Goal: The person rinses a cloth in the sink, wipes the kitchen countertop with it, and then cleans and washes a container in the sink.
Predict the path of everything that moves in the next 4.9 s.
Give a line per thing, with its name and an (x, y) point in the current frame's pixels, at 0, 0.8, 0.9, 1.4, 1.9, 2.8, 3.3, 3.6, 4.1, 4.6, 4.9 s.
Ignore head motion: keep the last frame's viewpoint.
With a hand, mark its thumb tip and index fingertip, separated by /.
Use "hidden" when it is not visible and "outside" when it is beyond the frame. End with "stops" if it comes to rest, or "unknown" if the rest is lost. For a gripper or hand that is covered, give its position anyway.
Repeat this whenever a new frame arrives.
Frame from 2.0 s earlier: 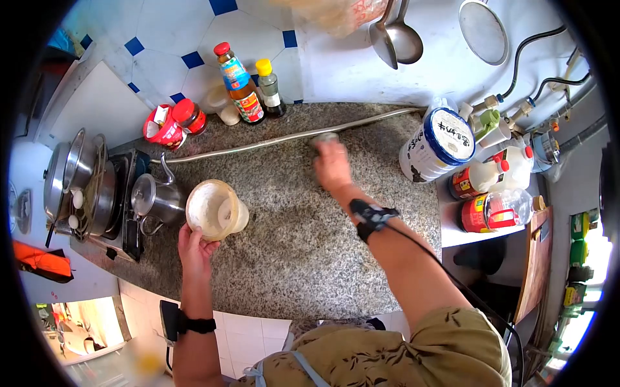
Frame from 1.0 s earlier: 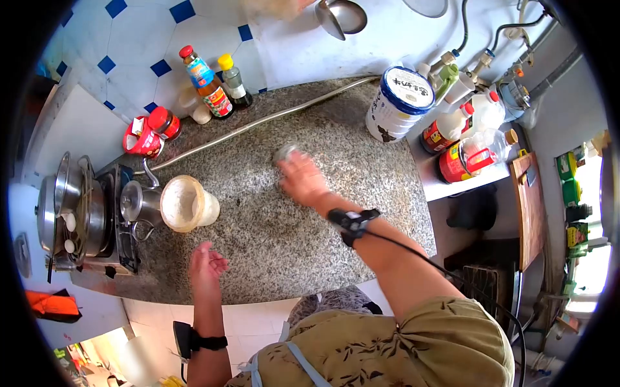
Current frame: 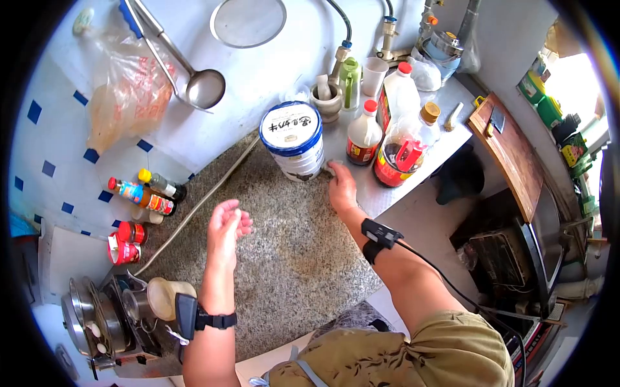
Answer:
white tin can with blue lid: (294, 140) (269, 191) (267, 193) (267, 193) (265, 196) (408, 272) (535, 272) (556, 264) (562, 238) (553, 230) (561, 225)
small gray cloth: (328, 169) (308, 192) (305, 191) (279, 155) (288, 169) (426, 310) (529, 297) (555, 288) (562, 262) (565, 244) (569, 240)
left hand: (236, 210)/(238, 203) (238, 186)/(240, 171) (235, 192)/(237, 178) (236, 190)/(237, 175) (265, 228)/(256, 211) (394, 325)/(389, 268) (547, 286)/(533, 260) (564, 284)/(556, 257) (569, 217)/(566, 228) (559, 212)/(560, 221) (568, 210)/(568, 218)
right hand: (333, 179)/(332, 162) (308, 199)/(308, 186) (306, 202)/(306, 188) (289, 158)/(281, 155) (298, 175)/(290, 171) (453, 274)/(440, 255) (551, 281)/(545, 264) (568, 270)/(564, 259) (576, 246)/(573, 240) (570, 243)/(568, 242) (569, 241)/(573, 240)

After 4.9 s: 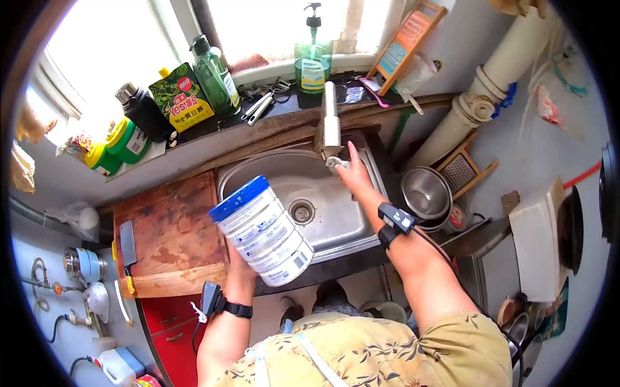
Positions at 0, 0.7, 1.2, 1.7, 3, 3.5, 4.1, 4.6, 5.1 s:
white tin can with blue lid: (262, 231) (307, 189) (311, 187) (320, 185) (350, 196) (328, 195) (308, 202) (316, 199) (341, 208)
left hand: (233, 220)/(256, 212) (269, 184)/(300, 177) (277, 179)/(296, 178) (298, 170)/(303, 170) (331, 179)/(327, 175) (297, 178)/(309, 190) (279, 202)/(285, 199) (310, 207)/(290, 196) (328, 200)/(321, 194)
right hand: (337, 167)/(349, 145) (337, 177)/(334, 166) (322, 178)/(334, 164) (348, 168)/(335, 173) (370, 185)/(355, 180) (355, 178)/(336, 175) (334, 182)/(316, 186) (335, 181)/(322, 182) (361, 198)/(347, 198)

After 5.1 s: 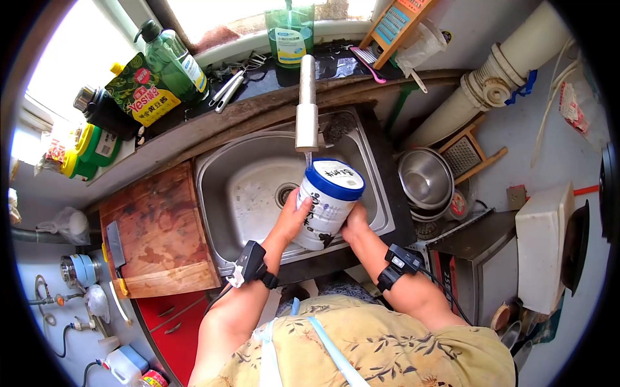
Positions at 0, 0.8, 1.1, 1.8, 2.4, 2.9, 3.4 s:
white tin can with blue lid: (327, 202) (289, 198) (303, 211) (294, 215) (313, 206) (318, 197) (289, 220)
left hand: (311, 197)/(304, 186) (248, 189)/(261, 182) (265, 185)/(271, 176) (268, 189)/(290, 191) (296, 176)/(290, 178) (298, 171)/(304, 173) (263, 199)/(283, 200)
right hand: (352, 190)/(336, 189) (311, 180)/(294, 182) (313, 181)/(297, 182) (309, 191)/(297, 182) (326, 177)/(310, 188) (339, 177)/(328, 172) (300, 198)/(295, 186)

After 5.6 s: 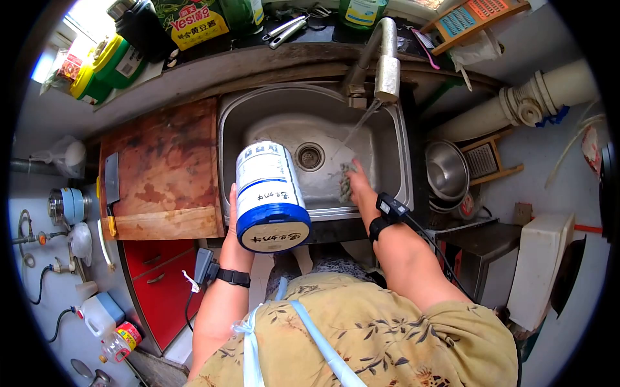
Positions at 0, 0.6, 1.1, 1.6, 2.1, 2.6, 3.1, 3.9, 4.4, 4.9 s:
white tin can with blue lid: hidden hidden (280, 189) (278, 188) (268, 179) (262, 183) (255, 184) (234, 170) (236, 172) (239, 163)
small gray cloth: (346, 184) (338, 191) (353, 158) (349, 171) (351, 165) (349, 181) (374, 107) (326, 170) (246, 206) (277, 176)
right hand: (349, 167)/(346, 168) (338, 195)/(337, 186) (345, 144)/(345, 145) (349, 142)/(348, 157) (355, 152)/(347, 153) (348, 162)/(348, 161) (363, 105)/(365, 115) (323, 166)/(326, 156) (260, 214)/(248, 208) (277, 188)/(275, 172)

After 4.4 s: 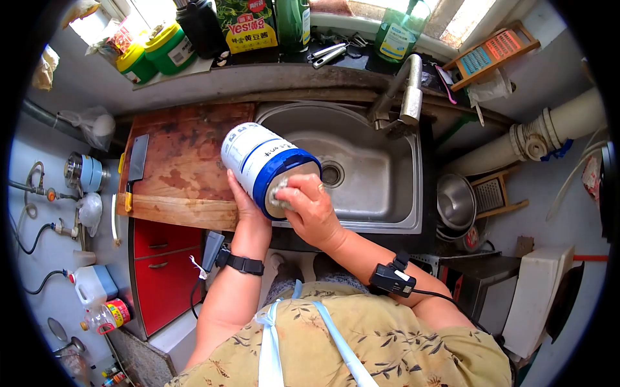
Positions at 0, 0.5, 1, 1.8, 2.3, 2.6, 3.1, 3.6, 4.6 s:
white tin can with blue lid: (268, 170) (273, 162) (276, 157) (292, 195) (287, 196) (289, 209) (270, 188) (254, 194) (179, 277)
small gray cloth: (281, 194) (314, 172) (338, 180) (303, 172) (294, 169) (269, 180) (313, 188) hidden hidden
left hand: (226, 172)/(254, 156) (231, 163)/(261, 148) (233, 159)/(261, 142) (249, 182)/(286, 171) (249, 178)/(285, 171) (254, 182)/(292, 177) (231, 180)/(267, 168) (208, 190)/(214, 176) (150, 286)/(166, 265)
right hand: (291, 204)/(284, 195) (311, 183)/(313, 167) (335, 189)/(332, 175) (310, 175)/(301, 163) (308, 189)/(296, 176) (274, 179)/(264, 173) (307, 187)/(304, 178) (287, 173)/(266, 180) (161, 250)/(161, 263)

